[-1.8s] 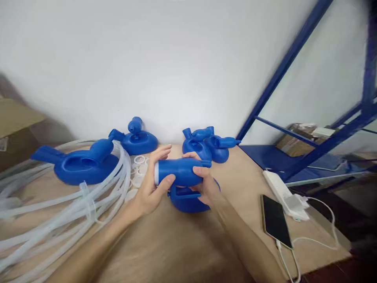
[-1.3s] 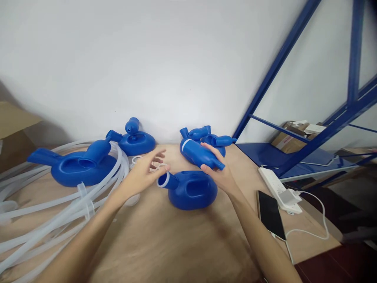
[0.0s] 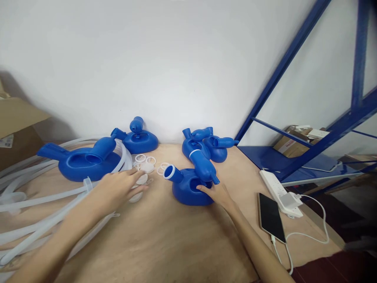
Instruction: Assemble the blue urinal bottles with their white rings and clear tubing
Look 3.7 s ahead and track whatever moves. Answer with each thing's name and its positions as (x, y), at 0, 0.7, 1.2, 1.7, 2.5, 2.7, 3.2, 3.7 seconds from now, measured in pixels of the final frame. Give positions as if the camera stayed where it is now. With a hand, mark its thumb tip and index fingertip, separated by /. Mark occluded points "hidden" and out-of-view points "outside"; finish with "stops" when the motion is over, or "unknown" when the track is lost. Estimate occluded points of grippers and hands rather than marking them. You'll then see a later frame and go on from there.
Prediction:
clear corrugated tube with connector cap: hidden (69, 212) (97, 193) (105, 191) (105, 194) (107, 193) (109, 194) (105, 191)
left hand: (144, 184)/(145, 175) (102, 198)/(106, 168) (171, 175)/(165, 166) (175, 172)/(166, 170) (181, 175)/(181, 172) (182, 173)/(180, 175) (180, 170)/(178, 174) (182, 173)/(180, 172)
right hand: (196, 183)/(207, 161) (196, 183)/(200, 171) stops

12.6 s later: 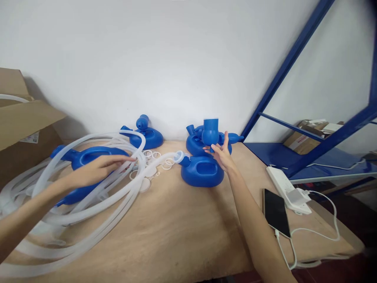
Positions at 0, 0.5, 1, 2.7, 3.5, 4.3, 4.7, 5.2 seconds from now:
blue funnel receiver with handle: (210, 133) (200, 137) (220, 139) (232, 133) (222, 142) (218, 144) (234, 160) (211, 137)
clear corrugated tube with connector cap: (47, 177) (69, 163) (68, 162) (104, 140) (104, 140) (110, 139) (112, 161) (114, 138)
white ring: (204, 132) (211, 123) (240, 128) (261, 127) (254, 139) (246, 141) (270, 153) (233, 137)
left hand: (125, 164)/(135, 162) (148, 136)/(152, 134) (167, 131)/(164, 130) (192, 145)/(194, 147) (188, 143)/(186, 151) (189, 145)/(181, 156) (200, 154)/(190, 171) (186, 138)/(179, 145)
right hand: (210, 144)/(224, 130) (210, 146)/(185, 135) (232, 146)/(194, 126) (219, 142)/(215, 119) (241, 156)/(234, 111) (222, 150)/(229, 135) (236, 170)/(244, 149) (210, 142)/(219, 132)

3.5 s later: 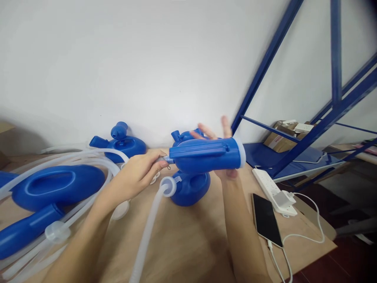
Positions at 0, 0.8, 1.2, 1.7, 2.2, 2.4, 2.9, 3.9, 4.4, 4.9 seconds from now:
blue funnel receiver with handle: (206, 156) (202, 161) (222, 180) (194, 151) (198, 146) (196, 147) (198, 153) (166, 133) (143, 138) (121, 143)
clear corrugated tube with connector cap: (29, 173) (40, 170) (41, 205) (52, 165) (39, 168) (39, 169) (32, 170) (15, 181) outside outside
white ring: (241, 153) (233, 157) (261, 172) (219, 149) (224, 147) (223, 148) (227, 155) (196, 119) hidden hidden
left hand: (167, 159)/(166, 167) (168, 162)/(160, 175) (182, 171)/(171, 194) (165, 153)/(158, 160) (167, 146)/(172, 153) (171, 149)/(171, 162) (171, 155)/(164, 172) (156, 154)/(148, 159) unknown
right hand: (228, 175)/(218, 119) (207, 170)/(214, 148) (225, 195)/(231, 165) (193, 156)/(203, 143) (200, 149)/(211, 138) (199, 151)/(209, 138) (203, 169)/(212, 150) (187, 175)/(193, 130) (196, 185)/(191, 175) unknown

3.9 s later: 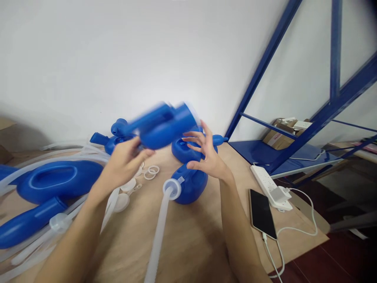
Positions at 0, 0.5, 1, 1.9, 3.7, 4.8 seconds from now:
blue funnel receiver with handle: (165, 128) (142, 134) (122, 139) (158, 146) (135, 140) (161, 154)
clear corrugated tube with connector cap: (24, 171) (2, 178) outside (10, 169) outside (42, 154)
white ring: (194, 115) hidden hidden (181, 142) (158, 136) (183, 150)
translucent lid with strap: hidden hidden hidden hidden (172, 132) (183, 146)
right hand: (185, 169)/(191, 126) (195, 179)/(190, 171) unknown

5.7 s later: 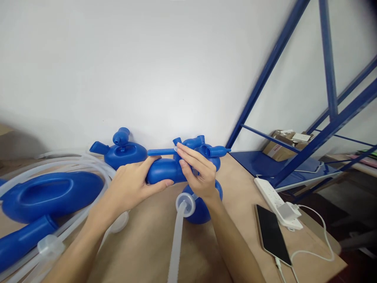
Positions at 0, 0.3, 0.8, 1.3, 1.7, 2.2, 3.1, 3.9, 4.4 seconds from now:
blue funnel receiver with handle: (167, 171) (168, 171) (167, 170) (169, 170) (174, 176) (173, 179) (205, 161) (204, 173) (336, 131)
blue urinal bottle: (200, 202) (200, 202) (200, 202) (200, 202) (200, 202) (200, 202) (204, 198) (196, 200) (270, 143)
clear corrugated tube with connector cap: (29, 173) (34, 173) (35, 174) (38, 174) (40, 174) (43, 174) (74, 158) (72, 193) (128, 218)
white ring: hidden hidden hidden (193, 170) (199, 175) (196, 181) (224, 157) (223, 179) hidden
translucent lid with strap: (196, 166) (197, 167) (197, 168) (196, 169) (202, 175) (200, 181) (227, 158) (225, 180) (349, 149)
left hand: (173, 178)/(161, 159) (174, 179)/(161, 159) (170, 178)/(155, 163) (170, 178)/(155, 162) (176, 185)/(163, 164) (177, 188)/(163, 169) (189, 165)/(200, 147) (181, 163)/(200, 166) (167, 124)/(173, 111)
right hand: (183, 162)/(174, 150) (187, 157)/(183, 154) (186, 155)/(183, 151) (192, 155)/(186, 153) (195, 154)/(192, 153) (188, 169)/(190, 161) (192, 206)/(191, 191) (186, 219)/(191, 197) (277, 141)/(284, 137)

